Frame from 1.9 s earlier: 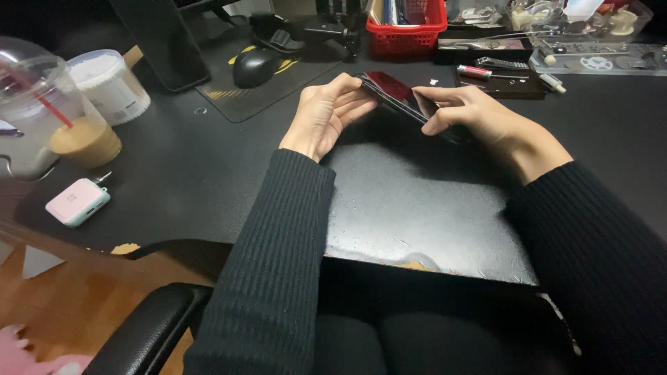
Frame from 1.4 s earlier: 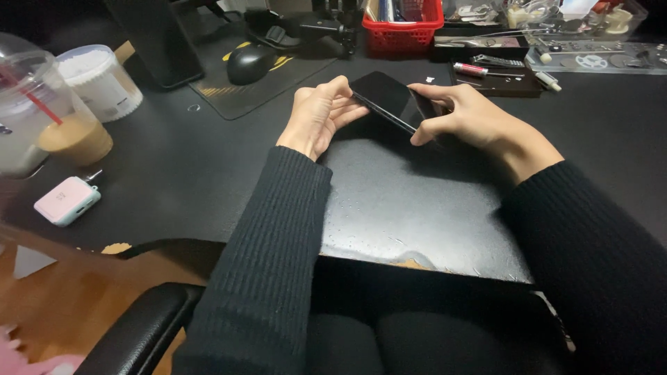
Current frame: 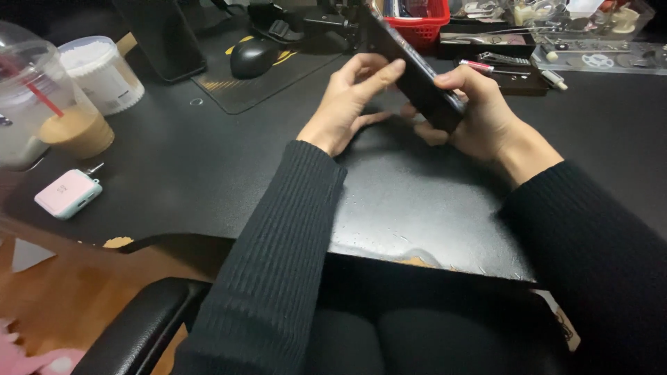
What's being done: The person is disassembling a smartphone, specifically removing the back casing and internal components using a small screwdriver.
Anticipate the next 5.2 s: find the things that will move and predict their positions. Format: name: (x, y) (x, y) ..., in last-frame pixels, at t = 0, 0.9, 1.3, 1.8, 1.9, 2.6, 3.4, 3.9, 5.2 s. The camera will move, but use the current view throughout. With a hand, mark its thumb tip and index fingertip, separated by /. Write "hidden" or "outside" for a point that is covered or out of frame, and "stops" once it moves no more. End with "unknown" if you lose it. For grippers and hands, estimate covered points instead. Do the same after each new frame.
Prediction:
black smartphone body: (413, 71) (373, 66) (379, 65) (363, 70) (365, 72) (375, 59) (367, 64) (362, 61) (359, 54)
left hand: (398, 68)/(393, 63) (325, 36)/(300, 61) (373, 46)/(327, 59) (377, 60)/(312, 54) (381, 61)/(314, 53) (404, 95)/(340, 24) (395, 91)/(316, 31) (400, 82)/(333, 35) (395, 84)/(332, 32)
right hand: (439, 80)/(407, 90) (429, 60)/(436, 70) (421, 74)/(424, 70) (407, 85)/(397, 97) (405, 87)/(393, 93) (412, 99)/(395, 93) (408, 103)/(397, 98) (418, 102)/(420, 118) (409, 102)/(421, 124)

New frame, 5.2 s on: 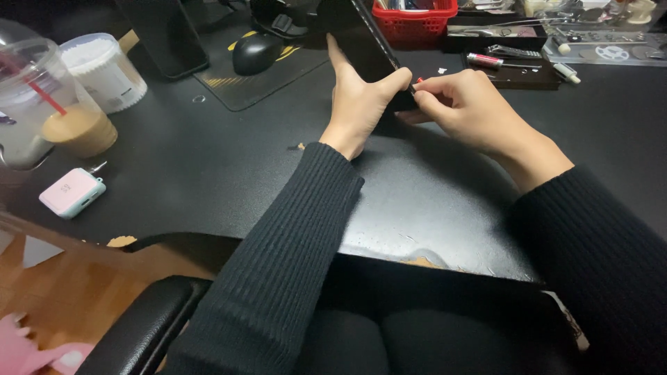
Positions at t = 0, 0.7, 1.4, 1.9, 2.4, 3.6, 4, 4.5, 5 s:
left hand: (403, 78)/(337, 24) (403, 75)/(351, 29) (400, 81)/(363, 32) (403, 78)/(336, 28) (411, 83)/(329, 21) (397, 79)/(367, 47) (400, 78)/(369, 49) (411, 78)/(339, 24) (411, 80)/(348, 25)
right hand: (417, 96)/(429, 120) (416, 103)/(408, 114) (412, 108)/(415, 119) (417, 95)/(401, 104) (419, 104)/(404, 116) (411, 91)/(398, 98) (413, 89)/(400, 95) (422, 99)/(407, 100) (417, 104)/(412, 122)

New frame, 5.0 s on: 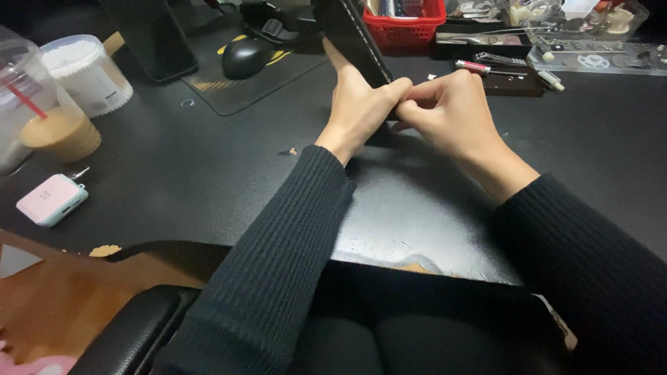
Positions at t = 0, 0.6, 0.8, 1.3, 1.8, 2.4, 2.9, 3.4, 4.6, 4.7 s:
black smartphone body: (356, 50) (357, 49) (355, 49) (363, 53) (375, 59) (395, 64) (391, 77) (389, 84) stops
left hand: (404, 85)/(340, 30) (399, 77)/(350, 38) (396, 80)/(354, 40) (396, 81)/(351, 38) (405, 93)/(336, 4) (386, 111)/(368, 16) (381, 59)/(377, 36) (397, 58)/(405, 62) (402, 60)/(368, 60) (398, 57)/(369, 61)
right hand: (409, 108)/(404, 126) (406, 92)/(391, 94) (404, 94)/(391, 97) (408, 101)/(400, 107) (437, 45)/(415, 32) (421, 69)/(410, 26) (407, 94)/(390, 60) (409, 113)/(402, 71) (428, 105)/(417, 75) (416, 111)/(402, 65)

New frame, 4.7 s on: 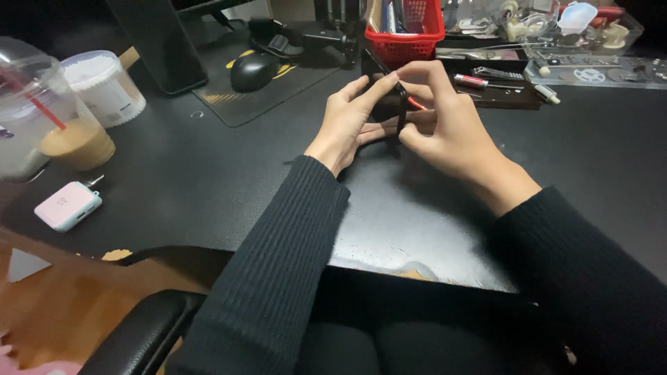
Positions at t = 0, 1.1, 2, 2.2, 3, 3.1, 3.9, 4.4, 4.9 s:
black smartphone body: (388, 100) (385, 102) (386, 101) (387, 102) (375, 88) (375, 90) (366, 86) (365, 70) (359, 71)
left hand: (395, 75)/(369, 77) (397, 78)/(389, 89) (399, 78)/(392, 85) (399, 79)/(393, 86) (374, 73)/(367, 67) (371, 74)/(364, 69) (379, 88)/(375, 97) (392, 88)/(345, 50) (389, 88)/(345, 54)
right hand: (412, 125)/(399, 82) (400, 126)/(400, 93) (411, 113)/(411, 94) (414, 114)/(411, 95) (401, 110)/(403, 99) (403, 111)/(404, 100) (411, 111)/(403, 107) (415, 116)/(399, 104) (408, 120)/(400, 116)

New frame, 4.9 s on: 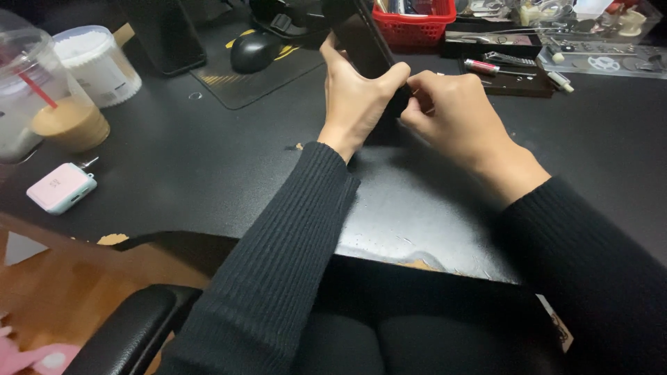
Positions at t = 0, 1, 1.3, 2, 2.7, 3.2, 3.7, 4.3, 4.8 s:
black smartphone body: (367, 50) (360, 49) (354, 49) (348, 51) (349, 46) stops
left hand: (400, 69)/(352, 32) (395, 69)/(334, 27) (397, 66)/(318, 38) (389, 64)/(319, 42) (384, 60)/(321, 29) (396, 70)/(308, 31) (406, 73)/(303, 34) (402, 75)/(326, 30) (397, 76)/(303, 23)
right hand: (416, 105)/(409, 101) (411, 96)/(400, 89) (424, 124)/(405, 102) (397, 106)/(393, 91) (409, 97)/(391, 83) (414, 90)/(399, 94) (422, 116)/(408, 103) (406, 111)/(395, 97) (407, 99)/(393, 91)

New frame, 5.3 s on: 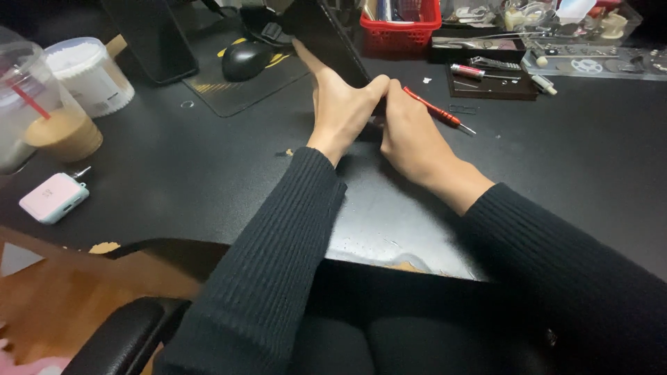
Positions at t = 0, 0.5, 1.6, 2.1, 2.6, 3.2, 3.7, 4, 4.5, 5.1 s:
black smartphone body: (331, 50) (333, 48) (329, 54) (329, 65) (338, 88) (304, 96) (314, 92) (326, 95) stops
black phone back cover: hidden hidden hidden (356, 55) (374, 56) (371, 81) (391, 58) (400, 50) (396, 74) (397, 76)
left hand: (382, 81)/(290, 35) (374, 83)/(300, 29) (371, 84)/(302, 30) (367, 100)/(340, 51) (353, 74)/(345, 76) (305, 84)/(293, 87) (313, 84)/(322, 73) (328, 88)/(337, 78) (332, 91)/(341, 80) (333, 91)/(344, 82)
right hand: (395, 122)/(384, 113) (385, 123)/(377, 114) (384, 114)/(367, 103) (409, 104)/(394, 84) (415, 89)/(396, 84) (418, 94)/(406, 97) (445, 30)/(435, 36) (445, 33)/(445, 26) (449, 58)/(453, 65) (455, 62)/(456, 66)

